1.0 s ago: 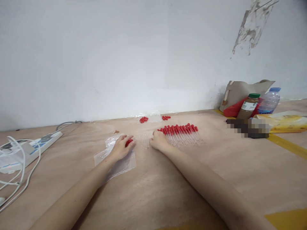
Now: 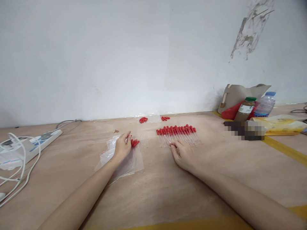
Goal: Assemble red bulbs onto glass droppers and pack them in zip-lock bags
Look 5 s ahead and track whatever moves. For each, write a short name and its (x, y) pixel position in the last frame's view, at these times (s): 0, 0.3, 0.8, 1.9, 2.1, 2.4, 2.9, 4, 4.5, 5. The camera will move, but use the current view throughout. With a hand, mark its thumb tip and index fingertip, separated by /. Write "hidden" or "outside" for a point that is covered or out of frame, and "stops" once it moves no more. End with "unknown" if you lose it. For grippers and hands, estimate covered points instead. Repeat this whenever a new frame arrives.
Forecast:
red rubber bulb: (129, 137) (148, 149) (148, 154) (149, 162) (149, 163) (149, 161) (157, 143) hidden hidden hidden
clear glass dropper tube: (169, 145) (167, 146) (158, 154) (159, 160) (158, 162) (157, 160) (164, 150) hidden hidden hidden
left hand: (131, 135)/(132, 132) (147, 149)/(149, 147) (151, 155)/(152, 155) (154, 164)/(155, 164) (155, 165)/(155, 164) (153, 163)/(155, 161) (147, 160)/(151, 151) (149, 162)/(154, 160) (132, 142)/(130, 140) (129, 142)/(130, 140)
right hand: (173, 146)/(170, 147) (171, 147)/(169, 151) (165, 156)/(161, 157) (165, 159)/(161, 161) (163, 161)/(160, 163) (161, 160)/(158, 163) (166, 151)/(168, 155) (153, 138)/(153, 138) (147, 141)/(149, 137) (147, 139)/(149, 138)

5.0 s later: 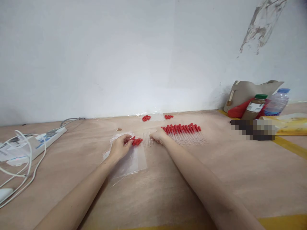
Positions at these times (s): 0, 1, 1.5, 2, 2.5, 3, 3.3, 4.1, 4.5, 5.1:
red rubber bulb: (131, 139) (153, 153) (152, 156) (152, 163) (153, 164) (161, 142) (171, 125) (190, 127) hidden hidden
clear glass dropper tube: (151, 139) (163, 153) (162, 157) (163, 161) (162, 163) (168, 150) (175, 133) hidden hidden hidden
left hand: (132, 140)/(133, 138) (154, 156)/(156, 154) (155, 158)/(157, 158) (157, 165)/(159, 165) (158, 167)/(160, 165) (152, 160)/(154, 149) (153, 162)/(157, 157) (153, 162)/(158, 157) (153, 162)/(158, 156) (140, 138)/(137, 138)
right hand: (151, 138)/(152, 137) (171, 156)/(168, 158) (168, 158)/(165, 162) (169, 161)/(170, 164) (168, 162)/(169, 167) (172, 153)/(171, 157) (176, 135)/(181, 141) (188, 133)/(190, 136) (169, 135)/(168, 136) (160, 135)/(159, 136)

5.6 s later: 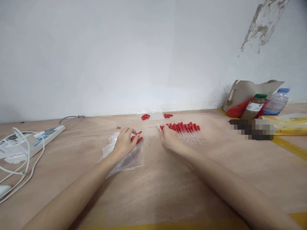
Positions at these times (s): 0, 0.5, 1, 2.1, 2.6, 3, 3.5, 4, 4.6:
red rubber bulb: (133, 137) (150, 156) (151, 156) (150, 164) (152, 159) (168, 130) (158, 129) hidden hidden
clear glass dropper tube: (160, 129) (164, 152) (161, 156) (160, 162) (160, 160) (173, 142) hidden hidden hidden
left hand: (139, 136)/(137, 137) (153, 156)/(154, 158) (152, 157)/(154, 157) (155, 165)/(157, 166) (151, 160)/(156, 156) (150, 160)/(154, 157) (150, 161)/(155, 157) (149, 158)/(152, 156) (142, 139)/(140, 140)
right hand: (162, 132)/(163, 132) (171, 154)/(166, 155) (168, 158)/(165, 159) (165, 163)/(161, 166) (166, 162)/(166, 165) (170, 136)/(173, 142) (158, 134)/(160, 134) (150, 139)/(151, 138) (149, 135)/(152, 137)

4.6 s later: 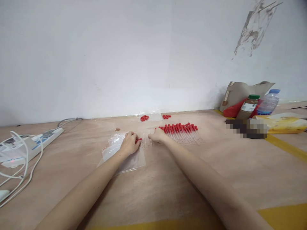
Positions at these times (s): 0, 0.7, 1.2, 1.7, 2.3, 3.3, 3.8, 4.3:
red rubber bulb: (138, 139) (151, 150) (151, 152) (152, 158) (151, 161) (156, 124) (157, 130) hidden
clear glass dropper tube: (150, 139) (163, 145) (160, 152) (160, 157) (160, 160) (158, 134) (158, 139) hidden
left hand: (141, 140)/(139, 141) (153, 152)/(153, 149) (153, 154)/(155, 153) (154, 159)/(157, 159) (156, 163)/(158, 162) (150, 158)/(152, 157) (150, 159)/(152, 157) (140, 142)/(139, 142)
right hand: (148, 136)/(152, 138) (168, 148)/(164, 148) (166, 154)/(162, 155) (165, 156)/(163, 159) (166, 160)/(164, 163) (157, 131)/(159, 134) (159, 134)/(161, 136) (147, 138)/(150, 135)

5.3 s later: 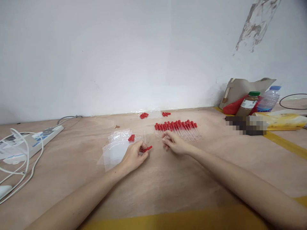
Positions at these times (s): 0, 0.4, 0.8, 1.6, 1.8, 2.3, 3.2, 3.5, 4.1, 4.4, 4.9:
red rubber bulb: (148, 149) (150, 150) (151, 154) (152, 159) (152, 158) (166, 128) (156, 127) hidden hidden hidden hidden
clear glass dropper tube: (165, 139) (160, 149) (160, 153) (159, 157) (159, 156) (171, 138) hidden hidden hidden hidden hidden
red rubber bulb: hidden hidden hidden hidden hidden hidden (133, 137) (133, 136) (137, 132) (144, 139) (150, 148)
clear glass dropper tube: hidden hidden hidden hidden hidden hidden hidden hidden (160, 134) (166, 140) (160, 148)
red rubber bulb: hidden hidden hidden hidden hidden hidden hidden hidden (141, 136) (146, 136) (153, 134)
left hand: (148, 151)/(147, 151) (152, 152)/(154, 150) (153, 155)/(156, 156) (155, 161)/(157, 160) (154, 160)/(157, 158) (140, 145)/(141, 139) (133, 138)/(132, 137) (136, 138)/(134, 138) (138, 132)/(139, 132) (145, 140)/(148, 139) (151, 150)/(153, 147)
right hand: (164, 140)/(160, 138) (167, 149)/(164, 151) (166, 153)/(161, 155) (166, 156)/(164, 160) (164, 156)/(162, 159) (170, 137)/(172, 143) (156, 134)/(158, 136) (154, 135)/(157, 135) (161, 135)/(163, 139) (168, 141)/(166, 140) (166, 150)/(163, 151)

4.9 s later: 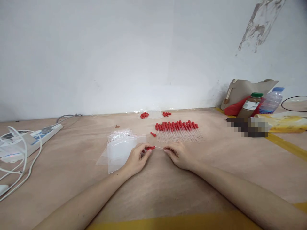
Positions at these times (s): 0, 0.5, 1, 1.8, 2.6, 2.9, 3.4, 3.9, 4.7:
red rubber bulb: (151, 148) (151, 153) (151, 157) (167, 132) (166, 123) (166, 123) hidden hidden hidden
clear glass dropper tube: (160, 148) (159, 152) (160, 155) (172, 139) (168, 131) hidden hidden hidden hidden
red rubber bulb: (153, 134) (153, 134) (153, 134) (153, 134) (153, 134) (153, 134) (155, 132) (141, 141) (152, 149)
clear glass dropper tube: hidden hidden hidden hidden hidden hidden hidden (155, 132) (163, 145)
left hand: (151, 150)/(154, 148) (153, 154)/(156, 154) (156, 158)/(157, 159) (146, 153)/(147, 144) (147, 153)/(147, 145) (150, 148)/(149, 146) (152, 132)/(149, 132) (142, 142)/(142, 143) (153, 151)/(155, 151)
right hand: (167, 151)/(163, 152) (165, 152)/(162, 155) (165, 154)/(162, 157) (173, 140)/(174, 145) (166, 129)/(170, 133) (159, 133)/(160, 135) (156, 134)/(157, 135) (156, 132)/(157, 134) (170, 147)/(166, 148)

